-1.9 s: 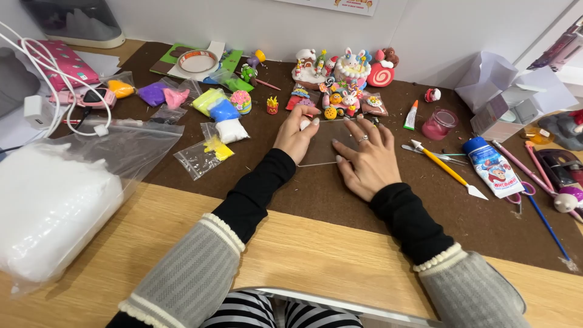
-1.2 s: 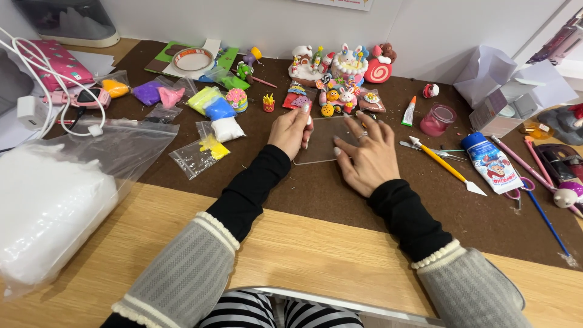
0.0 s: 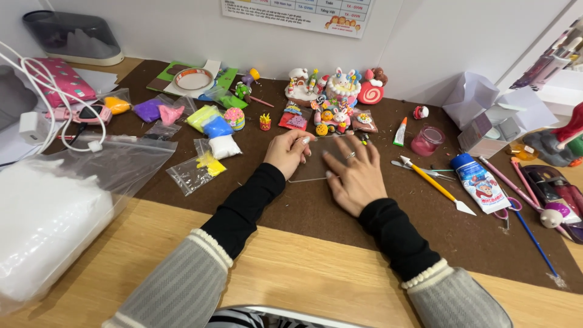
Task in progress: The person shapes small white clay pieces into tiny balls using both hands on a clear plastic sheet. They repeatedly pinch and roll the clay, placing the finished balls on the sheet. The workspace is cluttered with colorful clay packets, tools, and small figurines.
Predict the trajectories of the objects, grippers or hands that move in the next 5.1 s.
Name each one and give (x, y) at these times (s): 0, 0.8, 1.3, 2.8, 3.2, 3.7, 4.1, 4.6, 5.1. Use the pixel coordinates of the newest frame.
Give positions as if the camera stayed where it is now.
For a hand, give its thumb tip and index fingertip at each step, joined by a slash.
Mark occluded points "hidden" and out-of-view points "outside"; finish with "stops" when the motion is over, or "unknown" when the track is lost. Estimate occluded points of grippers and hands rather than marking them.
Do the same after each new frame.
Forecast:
small white clay lump: (305, 140) (322, 157) (323, 159) (322, 154) stops
left hand: (306, 139)/(314, 139) (325, 160)/(327, 154) (325, 158)/(331, 156) (322, 156)/(327, 151) stops
right hand: (330, 176)/(323, 156) (335, 161)/(332, 157) (334, 161)/(333, 160) (346, 165)/(345, 162) (347, 175)/(346, 169) (345, 179)/(341, 170) (347, 179)/(342, 169) (352, 177)/(343, 165) (363, 173)/(351, 158)

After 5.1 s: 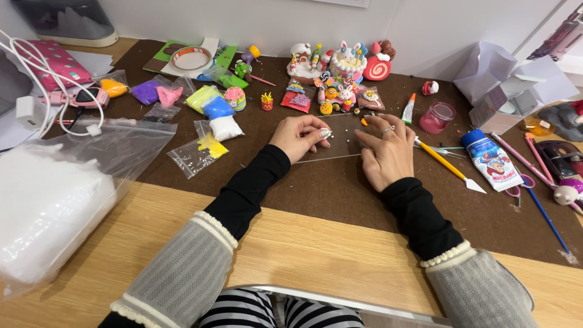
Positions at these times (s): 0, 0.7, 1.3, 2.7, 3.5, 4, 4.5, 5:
right hand: (368, 151)/(356, 137) (336, 147)/(336, 146) (338, 148)/(337, 146) (365, 156)/(357, 145) (368, 155)/(359, 143) (373, 156)/(360, 138) (369, 154)/(356, 143) (364, 155)/(353, 137)

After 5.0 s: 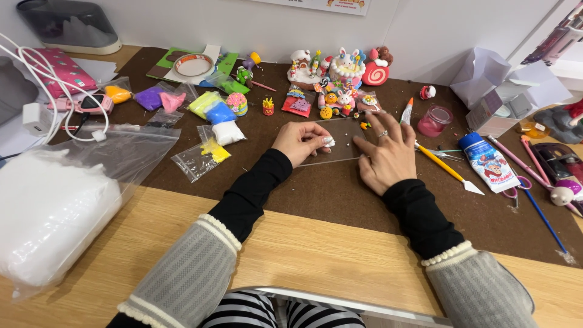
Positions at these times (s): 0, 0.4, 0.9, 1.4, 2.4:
right hand: (365, 158)/(354, 141) (373, 156)/(361, 135) (338, 153)/(337, 144) (338, 150)/(338, 150) (341, 144)/(338, 141)

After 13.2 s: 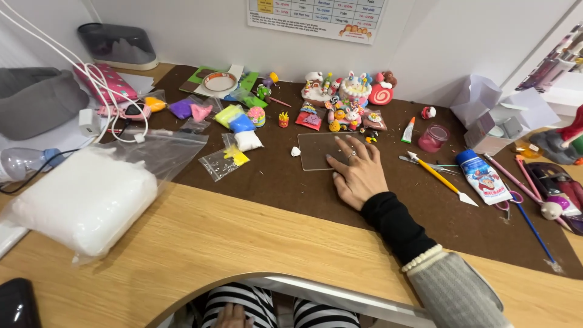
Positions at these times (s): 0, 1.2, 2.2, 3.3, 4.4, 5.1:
small white clay lump: (295, 151) (295, 151) (295, 151) (295, 151) (310, 136) (311, 140)
left hand: (258, 313)/(243, 310) (242, 313)/(226, 320) (243, 297)/(221, 282) (341, 326)/(354, 310) (309, 142)/(317, 134) (321, 148)/(317, 149)
right hand: (336, 177)/(327, 160) (339, 172)/(333, 161) (334, 170)/(332, 157) (336, 166)/(334, 146) (350, 156)/(346, 139) (350, 155)/(344, 145)

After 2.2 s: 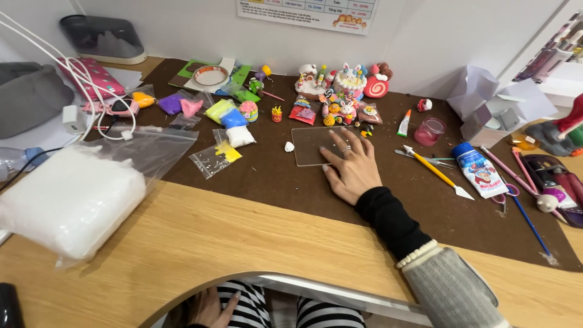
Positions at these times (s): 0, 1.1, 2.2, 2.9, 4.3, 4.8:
small white clay lump: (289, 147) (289, 147) (302, 130) (303, 134) hidden (305, 138)
left hand: (239, 293)/(216, 279) (335, 323)/(348, 306) (302, 136)/(309, 128) (314, 142)/(310, 143) (314, 135)/(312, 154) (310, 141)/(319, 139)
right hand: (328, 164)/(325, 151) (330, 160)/(328, 140) (343, 150)/(339, 133) (343, 149)/(337, 138) (345, 150)/(336, 138) (339, 155)/(332, 140)

